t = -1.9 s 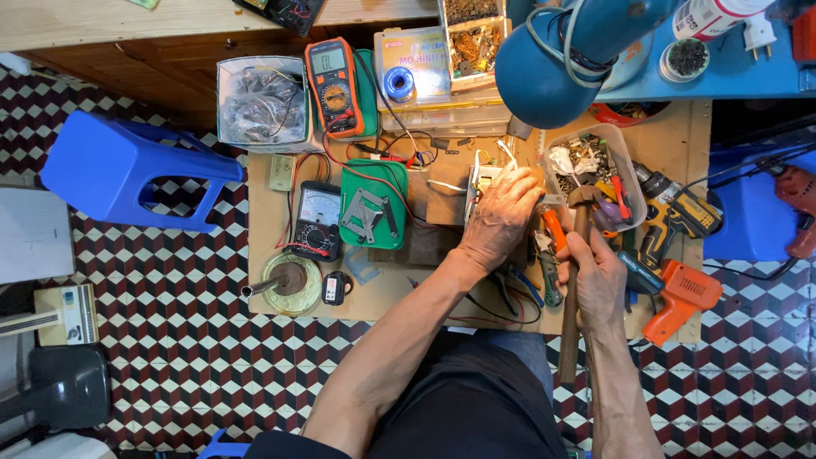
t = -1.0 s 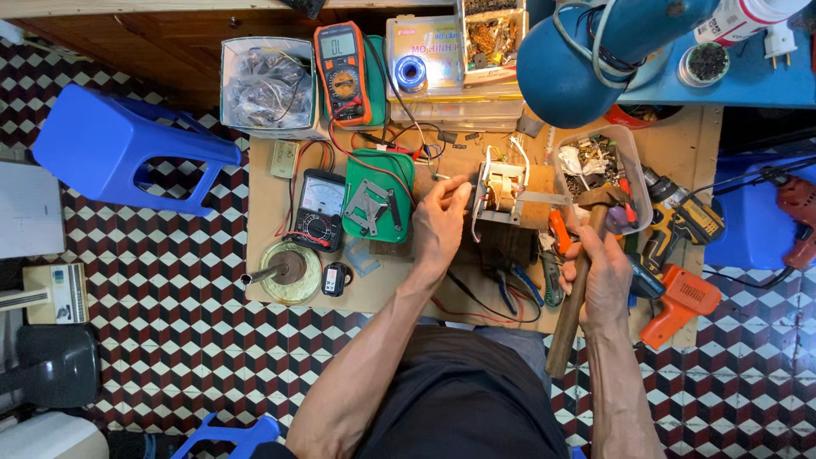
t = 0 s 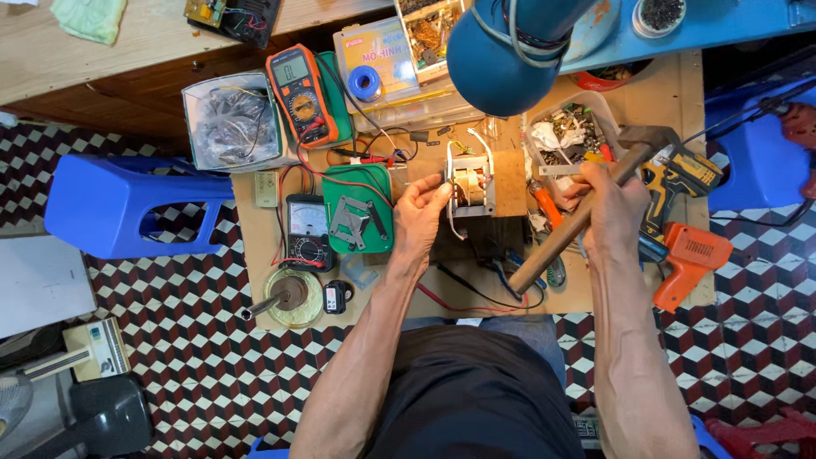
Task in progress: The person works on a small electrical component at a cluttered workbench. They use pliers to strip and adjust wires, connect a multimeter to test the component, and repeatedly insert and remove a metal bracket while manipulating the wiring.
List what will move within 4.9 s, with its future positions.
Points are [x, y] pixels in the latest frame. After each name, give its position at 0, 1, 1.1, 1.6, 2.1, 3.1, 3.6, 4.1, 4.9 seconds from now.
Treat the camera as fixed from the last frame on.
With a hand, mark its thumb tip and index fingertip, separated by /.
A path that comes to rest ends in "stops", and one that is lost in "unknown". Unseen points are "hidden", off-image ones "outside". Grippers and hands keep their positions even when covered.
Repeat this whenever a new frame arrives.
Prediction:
wooden-handled hammer: [593, 204] [545, 210] [547, 210] [572, 230] [569, 260] [570, 254] [567, 250] [567, 250] [572, 236]
flat metal strip: [564, 170] [507, 181] [508, 182] [506, 183] [507, 182] [508, 184] [505, 184] [504, 180] [498, 175]
left hand: [447, 190]/[440, 179] [516, 199]/[530, 211] [517, 195]/[531, 208] [501, 188]/[512, 193] [502, 186]/[513, 189] [501, 188]/[513, 192] [497, 186]/[509, 191] [498, 186]/[512, 189] [497, 185]/[500, 180]
right hand: [585, 161]/[584, 168] [531, 176]/[532, 188] [530, 174]/[534, 183] [561, 186]/[555, 196] [568, 215]/[547, 220] [570, 200]/[551, 230] [574, 201]/[553, 226] [573, 199]/[551, 223] [567, 195]/[549, 208]

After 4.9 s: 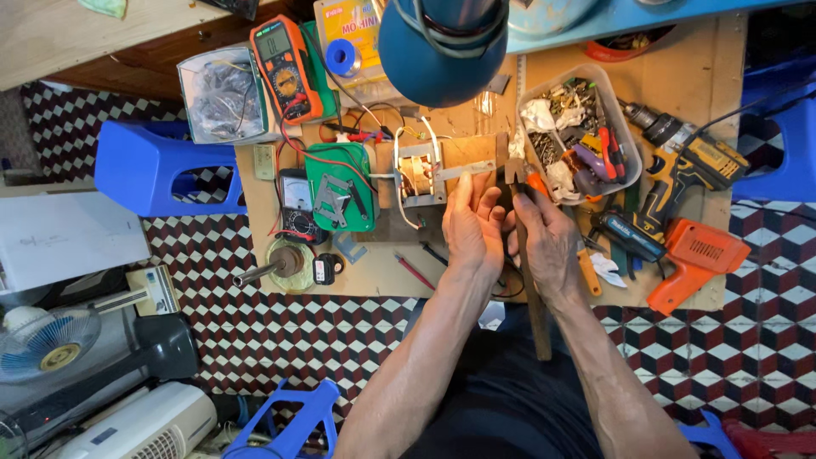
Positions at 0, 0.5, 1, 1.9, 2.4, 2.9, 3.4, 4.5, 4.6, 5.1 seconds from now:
wooden-handled hammer: [525, 245] [524, 238] [527, 232] [524, 228] [510, 247] [507, 259] [496, 264] [480, 219] [475, 220] [528, 223]
flat metal strip: [465, 170] [462, 172] [463, 169] [464, 172] [461, 177] [461, 173] [459, 177] [445, 184] [442, 185] [493, 178]
left hand: [460, 181]/[470, 174] [459, 181]/[466, 176] [460, 179]/[468, 175] [458, 183]/[467, 177] [457, 187]/[467, 184] [460, 182]/[472, 180] [457, 185]/[474, 185] [386, 182]/[392, 179] [386, 180]/[392, 178] [379, 180]/[386, 178]
right hand: [522, 201]/[507, 211] [519, 198]/[506, 217] [526, 195]/[510, 204] [530, 187]/[513, 196] [518, 202]/[504, 220] [504, 207]/[493, 222] [491, 207]/[485, 222] [461, 178]/[467, 176] [458, 179]/[462, 173] [517, 172]/[520, 161]

